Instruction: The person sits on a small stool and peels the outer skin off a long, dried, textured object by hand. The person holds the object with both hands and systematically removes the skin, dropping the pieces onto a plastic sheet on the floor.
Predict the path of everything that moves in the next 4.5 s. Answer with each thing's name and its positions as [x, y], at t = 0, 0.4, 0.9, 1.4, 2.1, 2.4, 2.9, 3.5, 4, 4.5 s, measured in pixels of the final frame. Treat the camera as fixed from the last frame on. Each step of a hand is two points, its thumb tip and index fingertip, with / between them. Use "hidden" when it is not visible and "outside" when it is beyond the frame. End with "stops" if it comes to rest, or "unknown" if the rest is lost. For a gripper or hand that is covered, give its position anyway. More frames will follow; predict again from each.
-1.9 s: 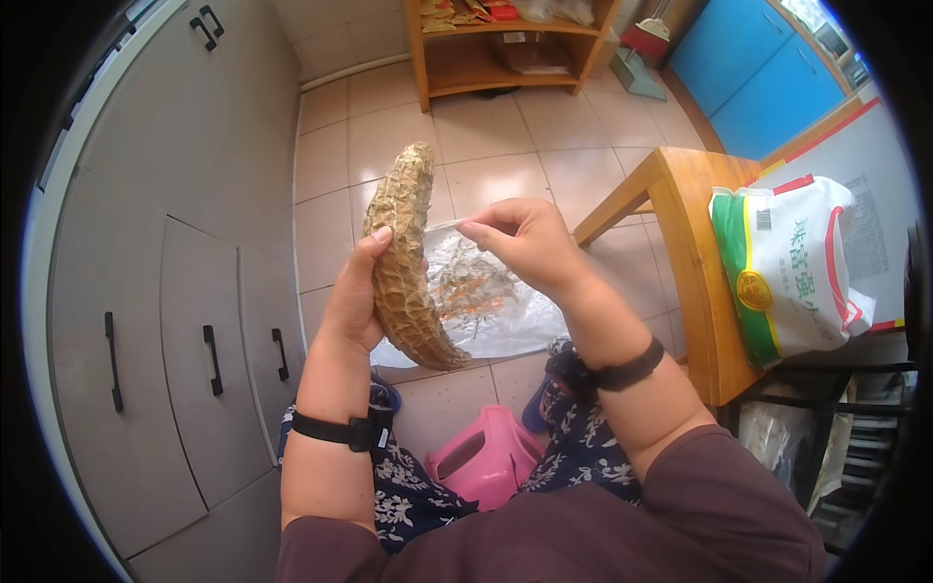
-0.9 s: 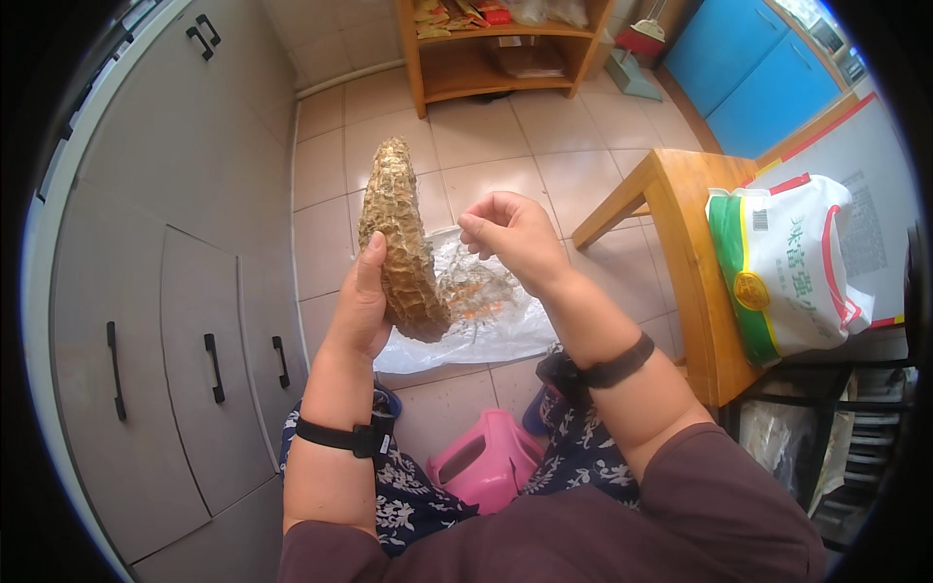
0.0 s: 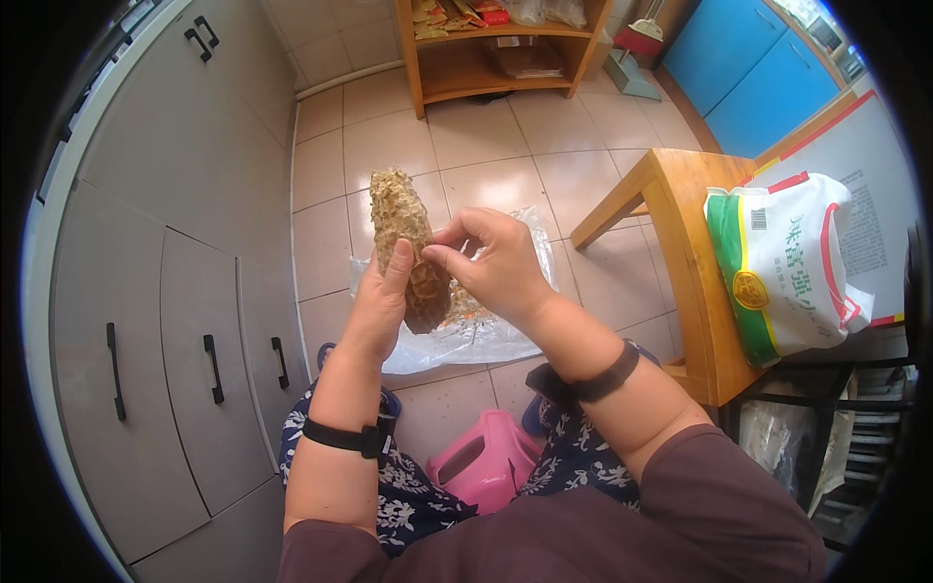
long dried loofah gourd: [407, 240] [407, 242] [405, 248] [401, 243] [402, 258] [398, 253] [393, 245] [392, 240] [396, 238] [405, 261]
left hand: [399, 237]/[419, 230] [403, 238]/[413, 226] [391, 231]/[413, 232] [368, 229]/[408, 228] [356, 225]/[409, 230] [349, 224]/[407, 227] [368, 233]/[411, 240] [382, 236]/[405, 234] [380, 235]/[400, 229] [372, 234]/[415, 240]
right hand: [432, 253]/[448, 247] [430, 238]/[444, 230] [424, 250]/[431, 230] [417, 271]/[410, 248] [434, 230]/[437, 229] [429, 258]/[439, 249] [414, 276]/[429, 263] [422, 267]/[432, 272] [422, 263]/[431, 254] [417, 271]/[420, 259]

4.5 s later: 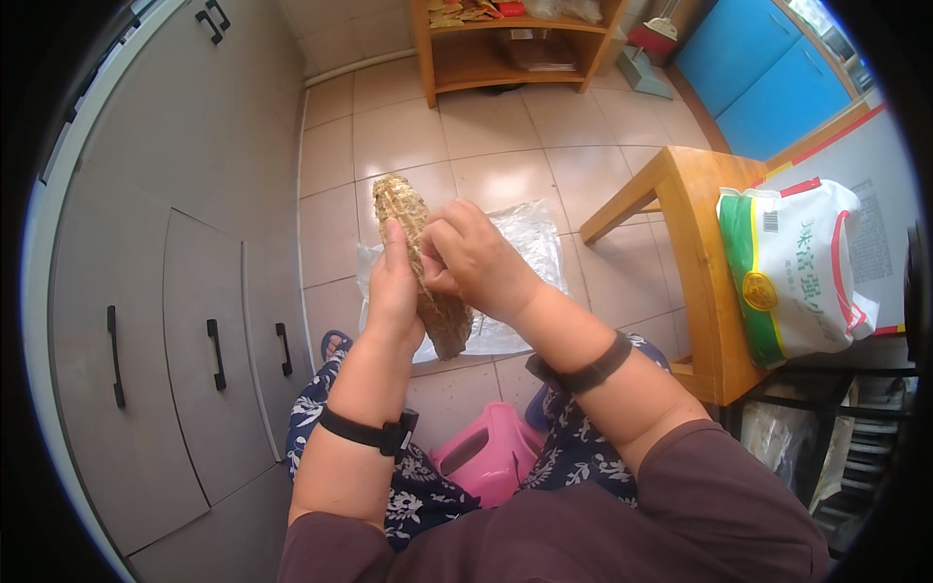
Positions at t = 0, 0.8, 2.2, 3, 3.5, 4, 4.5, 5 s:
long dried loofah gourd: [417, 248] [409, 249] [446, 232] [476, 260] [480, 258] [470, 242] [469, 276] [467, 262]
left hand: [384, 220]/[428, 227] [363, 210]/[411, 214] [460, 243]/[456, 231] [456, 241]/[463, 247] [468, 243]/[470, 235] [486, 244]/[463, 217] [462, 236]/[456, 237] [440, 226]/[450, 220]
right hand: [430, 259]/[435, 247] [451, 244]/[463, 235] [446, 199]/[446, 190] [471, 180]/[456, 185] [493, 164]/[468, 191] [469, 206]/[472, 186] [482, 197]/[473, 186] [471, 213]/[474, 189]

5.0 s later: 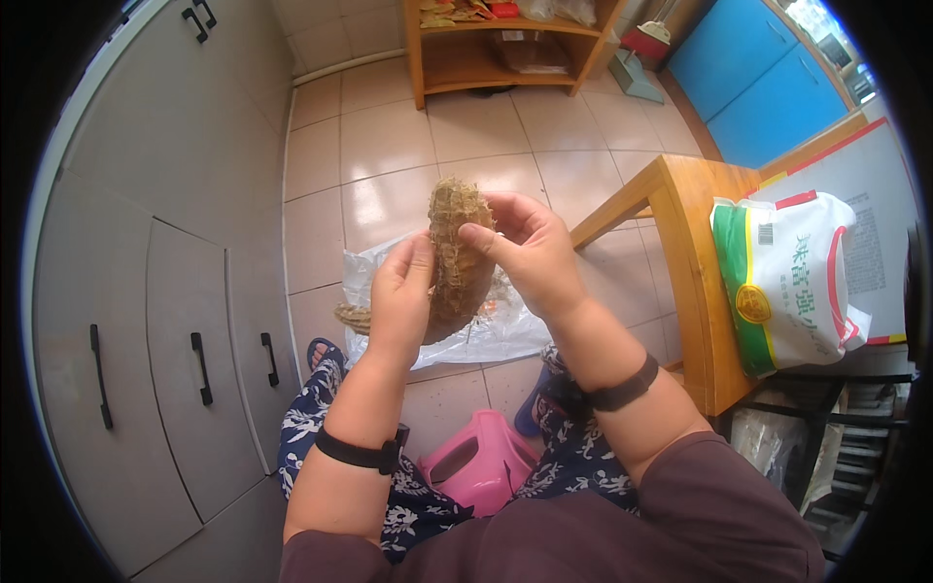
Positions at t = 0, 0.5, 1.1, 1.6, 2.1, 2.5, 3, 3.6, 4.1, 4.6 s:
long dried loofah gourd: [458, 277] [450, 275] [426, 272] [435, 283] [448, 259] [423, 261] [417, 232] [432, 133] [423, 171] [407, 207]
left hand: [430, 239]/[440, 231] [419, 238]/[433, 220] [353, 238]/[424, 222] [383, 286]/[445, 245] [453, 286]/[431, 243] [445, 295]/[422, 250] [412, 267]/[396, 229] [286, 235]/[301, 232] [319, 238]/[342, 247] [335, 277]/[358, 284]
right hand: [463, 228]/[466, 201] [449, 240]/[467, 219] [421, 285]/[442, 238] [430, 318]/[441, 277] [461, 207]/[458, 214] [451, 218]/[459, 213] [489, 186]/[480, 188] [578, 161]/[556, 156] [545, 198]/[526, 196] [531, 214]/[512, 214]

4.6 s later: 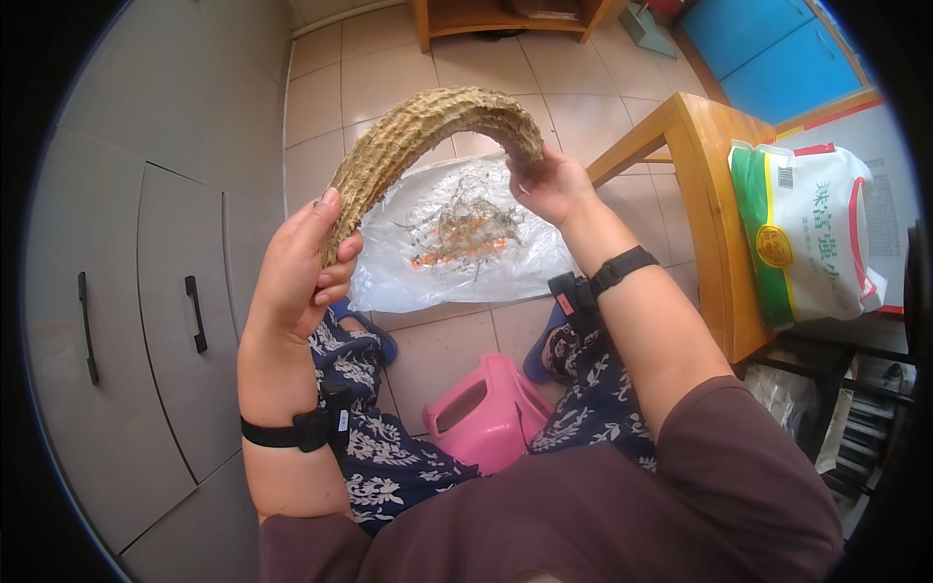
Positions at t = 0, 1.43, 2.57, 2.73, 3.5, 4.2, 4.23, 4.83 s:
long dried loofah gourd: [413, 128] [511, 222] [523, 206] [526, 209] [505, 213] [493, 246] stops
left hand: [334, 192]/[359, 203] [365, 195]/[368, 202] [390, 197]/[390, 203] [391, 194]/[388, 198] [416, 231]/[450, 245] [434, 238]/[471, 222] [434, 239]/[472, 223] [443, 241]/[478, 230]
right hand: [542, 144]/[523, 144] [492, 205]/[499, 185] [500, 185]/[498, 174] [500, 182]/[498, 172] [494, 230]/[509, 185] [488, 268]/[494, 228] stops

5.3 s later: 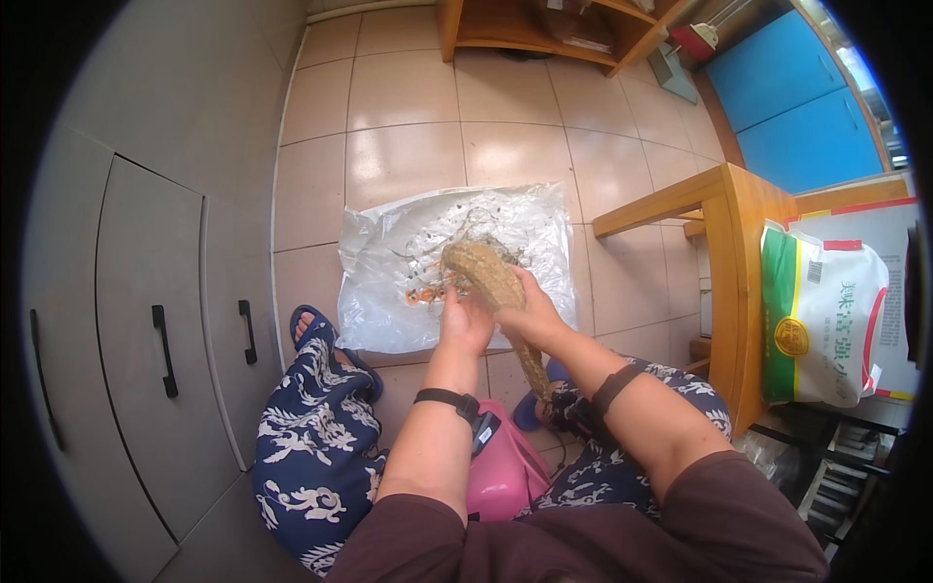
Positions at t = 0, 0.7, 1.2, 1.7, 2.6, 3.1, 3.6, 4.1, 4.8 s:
long dried loofah gourd: [504, 291] [505, 309] [517, 308] [508, 302] [485, 259] [471, 233] [476, 234] [458, 231] [479, 235]
left hand: [448, 282]/[481, 271] [453, 257]/[480, 254] [483, 234]/[503, 246] [466, 227]/[506, 239] [455, 217]/[482, 220] [472, 234]/[465, 207] [528, 290]/[503, 242] [508, 293]/[489, 240] [527, 294]/[505, 232]
right hand: [494, 316]/[507, 276] [500, 333]/[517, 314] [510, 336]/[531, 311] [500, 339]/[522, 316] [543, 305]/[557, 302] [539, 296]/[552, 297] [543, 298]/[557, 290] [527, 307]/[547, 301] [558, 280]/[558, 280]

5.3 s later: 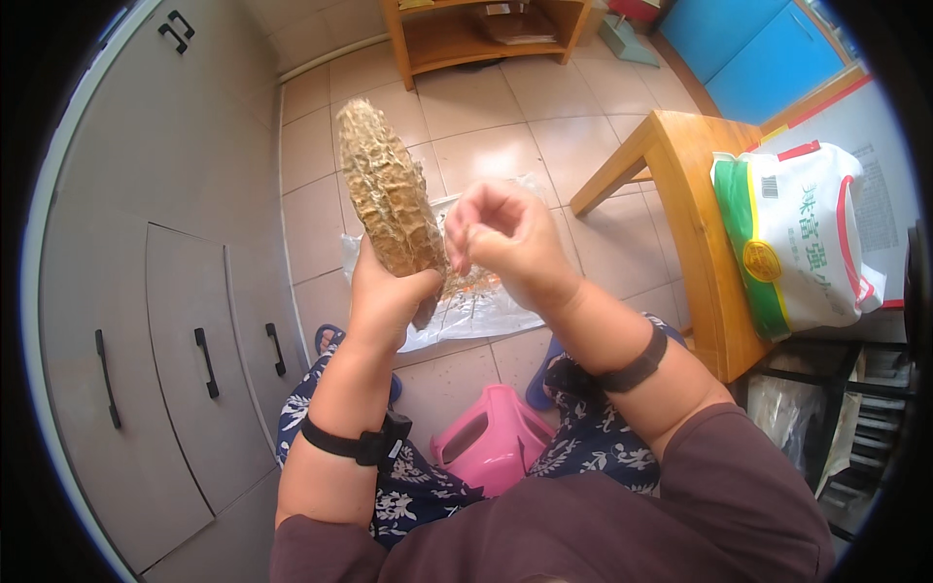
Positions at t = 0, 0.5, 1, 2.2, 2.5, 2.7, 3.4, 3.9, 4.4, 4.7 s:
long dried loofah gourd: [394, 208] [403, 225] [355, 229] [394, 241] [403, 243] [397, 236] [371, 214] [374, 212] [377, 218] [379, 225]
left hand: [442, 270]/[422, 224] [436, 291]/[415, 238] [396, 272]/[375, 234] [405, 254]/[414, 223] [331, 210]/[402, 200] [329, 212]/[401, 199] [357, 229]/[389, 204] [419, 245]/[404, 205] [397, 231]/[401, 205] [400, 233]/[405, 212]
right hand: [459, 232]/[464, 230] [519, 187]/[526, 183] [477, 204]/[477, 201] [439, 244]/[443, 232] [437, 245]/[445, 233] [441, 264]/[445, 255] [439, 258]/[445, 253] [440, 259]/[454, 243] [417, 261]/[429, 209] [421, 252]/[432, 229]

